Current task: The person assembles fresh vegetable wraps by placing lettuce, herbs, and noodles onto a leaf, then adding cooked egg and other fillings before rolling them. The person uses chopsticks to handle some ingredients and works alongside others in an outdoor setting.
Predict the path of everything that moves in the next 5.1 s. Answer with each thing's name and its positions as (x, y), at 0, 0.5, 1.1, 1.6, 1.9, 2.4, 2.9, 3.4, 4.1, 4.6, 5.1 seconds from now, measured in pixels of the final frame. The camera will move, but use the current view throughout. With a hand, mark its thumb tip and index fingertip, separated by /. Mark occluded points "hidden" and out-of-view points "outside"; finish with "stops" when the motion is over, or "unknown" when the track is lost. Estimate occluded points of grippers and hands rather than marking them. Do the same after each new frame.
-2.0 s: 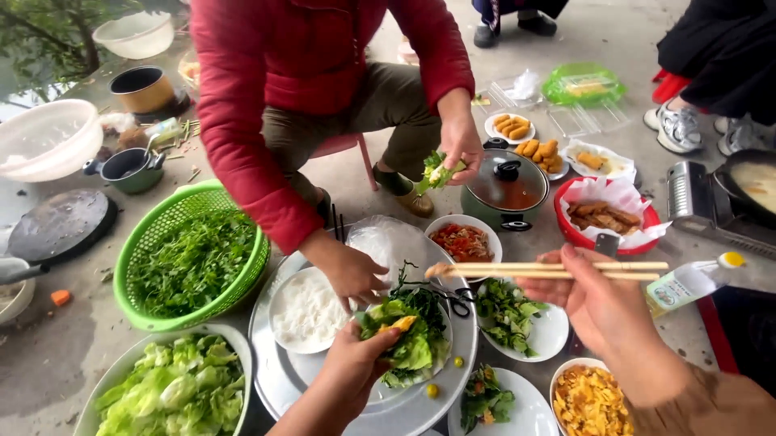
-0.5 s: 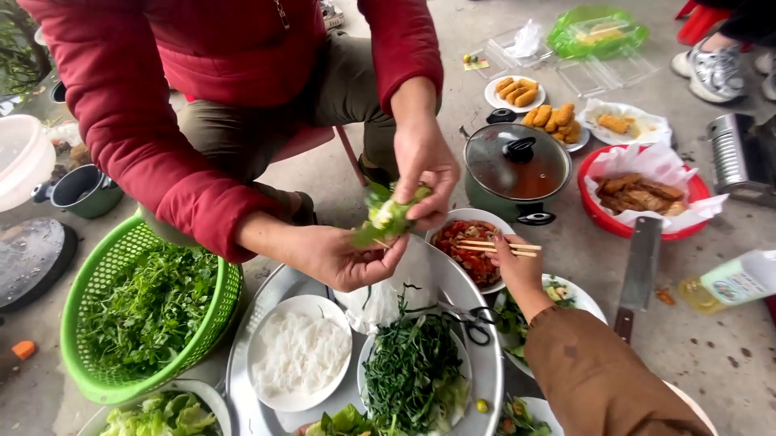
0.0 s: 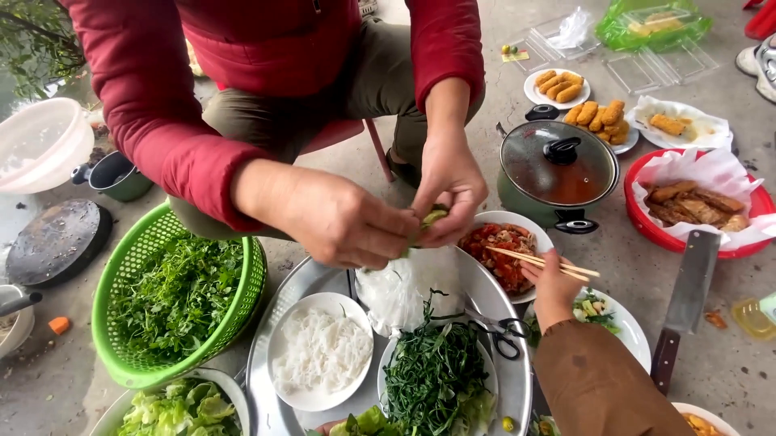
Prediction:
pair of light wooden chopsticks: (542, 263) (615, 266) outside outside outside outside outside stops
orange carrot slice: hidden (509, 230) outside outside outside outside outside outside outside outside outside
right hand: (553, 249)/(545, 255) (620, 246)/(609, 255) outside outside outside outside outside outside (348, 425)/(349, 423) (305, 391)/(313, 342) (305, 335)/(308, 331)

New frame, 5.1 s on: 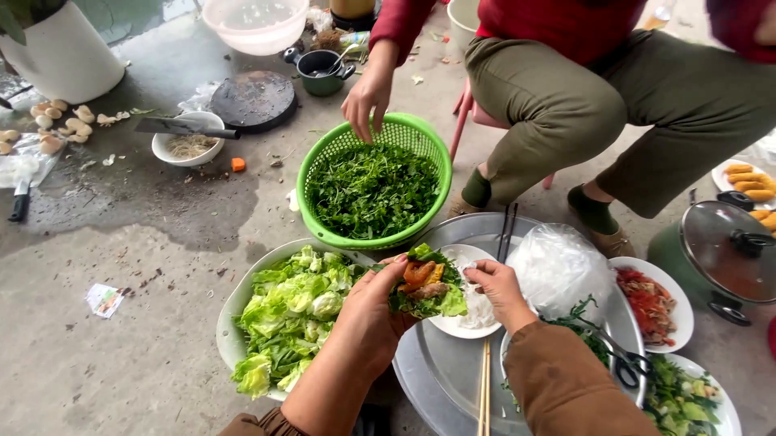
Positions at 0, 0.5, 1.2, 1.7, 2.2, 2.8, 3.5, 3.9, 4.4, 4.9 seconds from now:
lettuce wrap with fillings: (426, 285) (444, 285) (447, 286) (449, 285) (456, 290) (445, 287) (452, 286) (452, 288) (449, 284) (467, 284)
orange carrot slice: (417, 274) (436, 277) (439, 277) (443, 277) (449, 282) (439, 277) (445, 278) (447, 281) (442, 277) (460, 276)
clump of white rice noodles: (478, 308) (503, 243) (500, 269) (497, 286) (526, 234) (525, 245) (523, 258) (556, 206) (521, 230) (500, 232)
left hand: (406, 259)/(410, 256) (429, 258)/(432, 259) (435, 260)/(438, 259) (438, 257)/(437, 260) (444, 261)/(444, 265) (431, 259)/(433, 259) (438, 259)/(442, 260) (443, 262)/(441, 264) (438, 256)/(436, 261) (453, 255)/(454, 263)
right hand: (465, 272)/(469, 270) (521, 232)/(522, 233) (468, 320)/(473, 300) (503, 287)/(510, 288) (535, 228)/(533, 229) (467, 332)/(480, 291) (528, 254)/(529, 245) (561, 202)/(562, 196) (517, 231)/(521, 226) (502, 238)/(500, 224)

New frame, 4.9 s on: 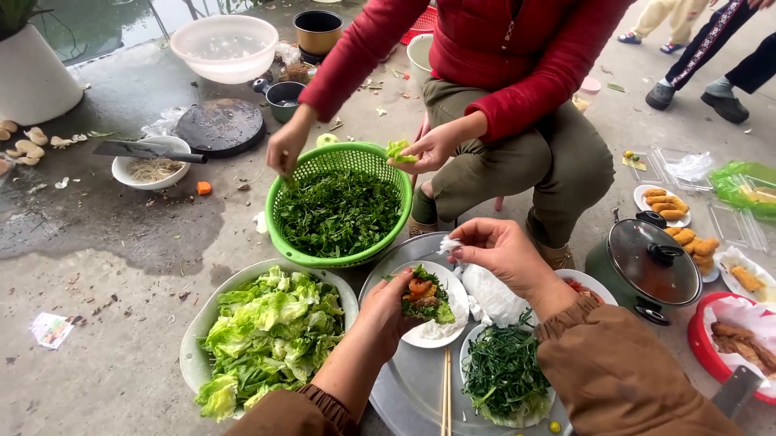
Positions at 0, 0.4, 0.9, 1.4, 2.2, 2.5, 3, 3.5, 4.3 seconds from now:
lettuce wrap with fillings: (423, 296) (434, 298) (431, 303) (480, 327) (568, 396) (546, 364) (501, 321) (496, 315) (509, 317)
clump of white rice noodles: (450, 247) (438, 256) (432, 293) (491, 320) hidden hidden hidden hidden hidden
left hand: (410, 269)/(411, 277) (415, 271)/(426, 271) (427, 272)/(433, 274) (475, 311)/(468, 301) (573, 376)/(576, 365) (561, 385)/(549, 349) (508, 326)/(496, 303) (506, 320)/(494, 299) (518, 322)/(505, 300)
right hand: (451, 252)/(449, 240) (446, 257)/(444, 242) (434, 302)/(432, 298) (500, 367)/(506, 342) (588, 399)/(593, 395) (559, 370)/(577, 352) (539, 360)/(540, 349) (489, 400)/(488, 404) (533, 415)/(541, 408)

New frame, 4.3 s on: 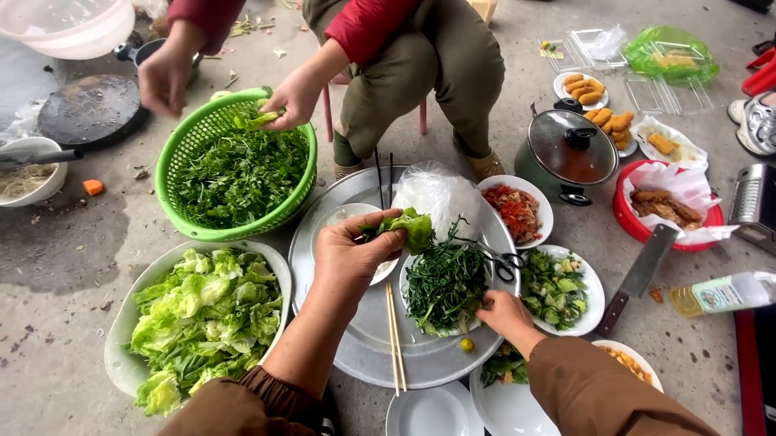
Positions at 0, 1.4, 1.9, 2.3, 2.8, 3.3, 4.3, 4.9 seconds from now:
right hand: (476, 314)/(484, 305) (483, 268)/(473, 254) (490, 299)/(484, 293) (479, 281)/(479, 274) (497, 233)/(500, 234) (458, 290)/(443, 268) (472, 261)/(469, 251) (457, 310)/(450, 291)

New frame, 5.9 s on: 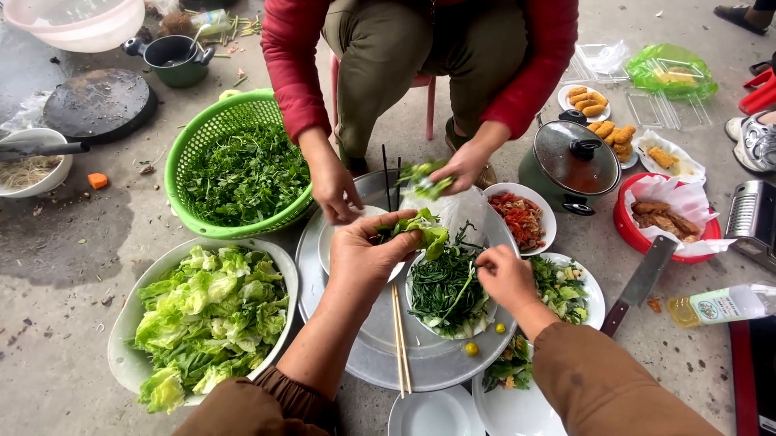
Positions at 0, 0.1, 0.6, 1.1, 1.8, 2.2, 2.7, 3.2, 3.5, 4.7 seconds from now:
lettuce wrap with fillings: (416, 230) (416, 229) (414, 230) (414, 229) (415, 229) (418, 229) (418, 230) (420, 229) (424, 230) (476, 254)
blanched green onion strand: hidden hidden hidden hidden hidden hidden hidden hidden (488, 292) (497, 246)
left hand: (427, 231)/(412, 212) (429, 233)/(414, 212) (422, 233)/(409, 213) (422, 231)/(411, 211) (423, 230)/(410, 211) (424, 231)/(412, 210) (422, 230)/(410, 209) (428, 231)/(416, 210) (430, 231)/(419, 210) (485, 259)/(475, 233)
right hand: (478, 274)/(476, 267) (464, 293)/(459, 291) (488, 249)/(488, 245) (503, 221)/(507, 214) (486, 283)/(489, 280) (504, 233)/(507, 229) (485, 280)/(484, 271) (484, 316)/(485, 313) (501, 293)/(499, 289) (499, 232)/(502, 225)

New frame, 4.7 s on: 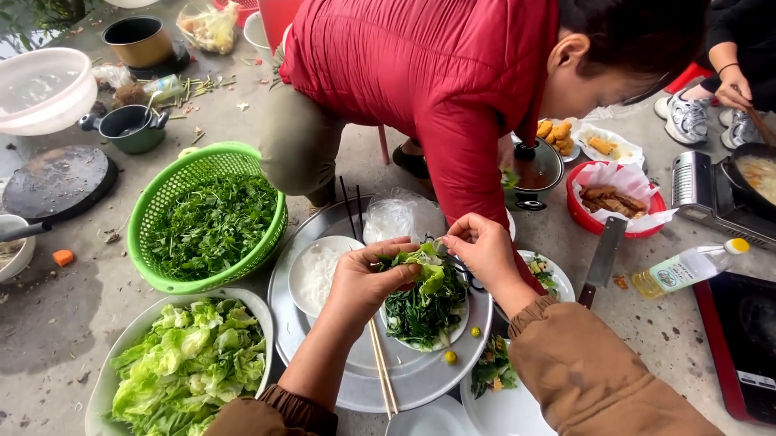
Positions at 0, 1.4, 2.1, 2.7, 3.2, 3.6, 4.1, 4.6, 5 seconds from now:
lettuce wrap with fillings: (417, 264) (403, 234) (447, 299) (414, 255) (454, 288) (426, 254) (450, 291) (442, 254) (431, 246)
blanched green onion strand: (446, 253) (422, 296) (459, 270) (416, 275) (444, 264) (423, 263) (443, 275) (434, 251) (424, 251)
left hand: (424, 267)/(415, 245) (408, 235)/(403, 219) (452, 300)/(454, 282) (416, 257)/(407, 247) (450, 287)/(439, 271) (425, 260)/(409, 243) (449, 302)/(438, 281) (434, 258)/(418, 250) (421, 251)/(406, 251)
right hand: (445, 240)/(447, 233) (424, 313)/(425, 330) (466, 234)/(458, 246) (421, 318)/(426, 326) (451, 259)/(445, 265) (421, 296)/(421, 297) (458, 271)/(457, 267) (442, 264)/(442, 258) (439, 262)/(441, 264)

